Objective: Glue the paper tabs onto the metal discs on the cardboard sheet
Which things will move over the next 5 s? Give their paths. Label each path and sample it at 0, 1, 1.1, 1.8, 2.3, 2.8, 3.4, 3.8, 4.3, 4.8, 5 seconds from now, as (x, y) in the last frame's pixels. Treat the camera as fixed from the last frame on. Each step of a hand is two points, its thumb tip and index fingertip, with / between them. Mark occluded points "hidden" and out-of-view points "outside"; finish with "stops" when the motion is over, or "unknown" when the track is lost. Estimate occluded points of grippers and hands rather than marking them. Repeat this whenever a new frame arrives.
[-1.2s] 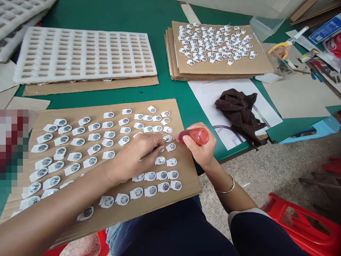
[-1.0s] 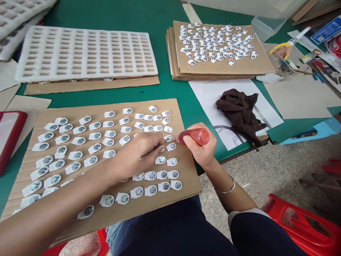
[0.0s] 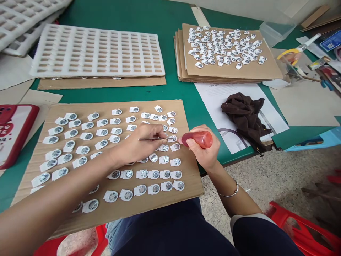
red glue squeeze bottle: (198, 139) (217, 126) (220, 119) (210, 120) (213, 122) (211, 123) (192, 133) (190, 133) stops
metal tweezers: (153, 139) (152, 143) (151, 153) (163, 162) (164, 165) (167, 172) (180, 178) stops
left hand: (164, 140)/(164, 143) (169, 145)/(167, 145) (169, 150)/(168, 150) (174, 158)/(176, 160) (174, 160)/(177, 161) (173, 162)/(174, 167) (180, 170)/(181, 170) stops
right hand: (188, 139)/(191, 134) (220, 121)/(212, 119) (224, 114)/(216, 111) (209, 115)/(202, 117) (212, 118)/(206, 118) (209, 121)/(203, 119) (180, 134)/(186, 133) (177, 136)/(183, 133) (178, 135)/(185, 131) stops

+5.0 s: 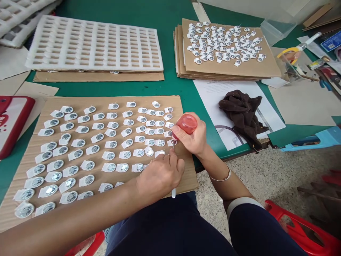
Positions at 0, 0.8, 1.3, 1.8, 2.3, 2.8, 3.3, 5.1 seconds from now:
red glue squeeze bottle: (185, 125) (188, 124) (191, 125) (204, 140) (201, 139) (201, 140) (202, 142) (199, 143)
metal tweezers: (173, 172) (173, 172) (172, 170) (160, 156) (159, 157) (160, 156) (160, 156) (155, 146)
left hand: (173, 163)/(175, 164) (173, 162)/(175, 164) (165, 161)/(171, 166) (170, 151)/(168, 158) (170, 153)/(166, 159) (170, 153)/(166, 160) (168, 153)/(165, 160) (164, 146)/(167, 150)
right hand: (173, 127)/(180, 123) (176, 126)/(183, 122) (179, 127)/(187, 123) (192, 138)/(199, 134) (190, 137)/(196, 133) (191, 138)/(197, 135) (192, 139)/(198, 137) (190, 141)/(194, 138)

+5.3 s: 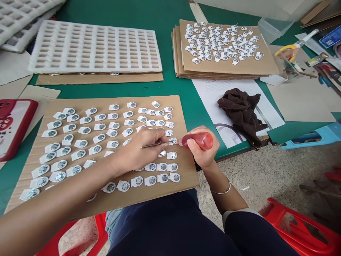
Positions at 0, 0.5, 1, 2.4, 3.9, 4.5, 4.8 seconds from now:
red glue squeeze bottle: (198, 141) (198, 141) (197, 142) (200, 124) (184, 138) stops
metal tweezers: (155, 145) (155, 144) (155, 144) (157, 176) (176, 188) stops
left hand: (166, 144)/(168, 148) (165, 143)/(167, 147) (165, 143)/(166, 147) (164, 172)/(170, 169) (174, 178)/(176, 177) (173, 178)/(176, 178) (173, 177)/(176, 180)
right hand: (188, 139)/(192, 135) (188, 141)/(193, 135) (186, 141)/(191, 135) (206, 118)/(197, 112) (172, 140)/(178, 133) stops

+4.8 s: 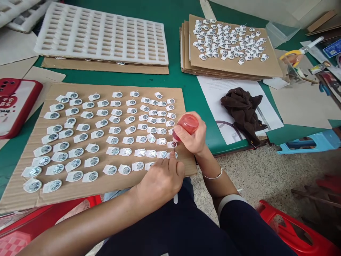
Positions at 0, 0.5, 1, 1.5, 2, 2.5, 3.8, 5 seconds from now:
red glue squeeze bottle: (186, 126) (189, 125) (192, 127) (210, 141) (206, 145) (203, 143) stops
metal tweezers: (175, 176) (174, 175) (174, 176) (165, 164) (161, 158) stops
left hand: (173, 166)/(176, 169) (172, 166)/(175, 170) (172, 166)/(175, 168) (166, 160)/(170, 164) (171, 154)/(170, 161) (170, 154)/(167, 163) (171, 154)/(166, 162) (172, 154)/(169, 161)
right hand: (174, 127)/(181, 120) (177, 125)/(184, 119) (179, 128)/(187, 121) (199, 142)/(207, 129) (197, 143)/(204, 138) (192, 142)/(199, 137) (194, 141)/(200, 136) (196, 140)/(200, 136)

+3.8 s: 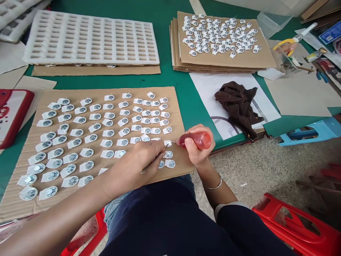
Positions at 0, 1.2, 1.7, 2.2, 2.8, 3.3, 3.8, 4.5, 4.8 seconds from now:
red glue squeeze bottle: (196, 140) (196, 139) (196, 139) (195, 139) (195, 141) (192, 142) (192, 143) (191, 145) (204, 139)
metal tweezers: (155, 159) (154, 158) (153, 156) (150, 149) (149, 149) (149, 149) (149, 149) (148, 144) (143, 140)
left hand: (164, 154)/(158, 162) (164, 153)/(162, 161) (163, 152)/(161, 160) (159, 148)/(162, 152) (159, 147)/(161, 152) (158, 148)/(160, 153) (159, 147)/(160, 152) (159, 145)/(159, 149) (160, 144)/(157, 146)
right hand: (186, 139)/(192, 133) (187, 138)/(192, 134) (188, 138)/(192, 134) (187, 138)/(192, 134) (186, 140)/(190, 135) (183, 143)/(188, 136) (182, 144)/(187, 136) (179, 148)/(186, 138) (208, 137)/(204, 132)

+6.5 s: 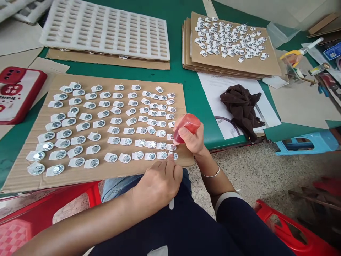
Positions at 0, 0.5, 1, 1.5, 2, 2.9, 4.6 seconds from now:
red glue squeeze bottle: (186, 129) (184, 129) (185, 129) (185, 129) (188, 128) (191, 127) (204, 147)
metal tweezers: (173, 179) (172, 180) (172, 180) (172, 179) (171, 179) (166, 175) (154, 154)
left hand: (173, 169)/(174, 170) (173, 169)/(174, 170) (172, 169)/(174, 172) (172, 170)/(174, 172) (171, 169)/(173, 173) (165, 166)/(168, 173) (165, 152)/(166, 157)
right hand: (178, 129)/(177, 131) (174, 133)/(174, 135) (174, 132)/(175, 135) (174, 132)/(175, 133) (177, 129)/(179, 133) (178, 133)/(180, 129) (193, 149)/(196, 140)

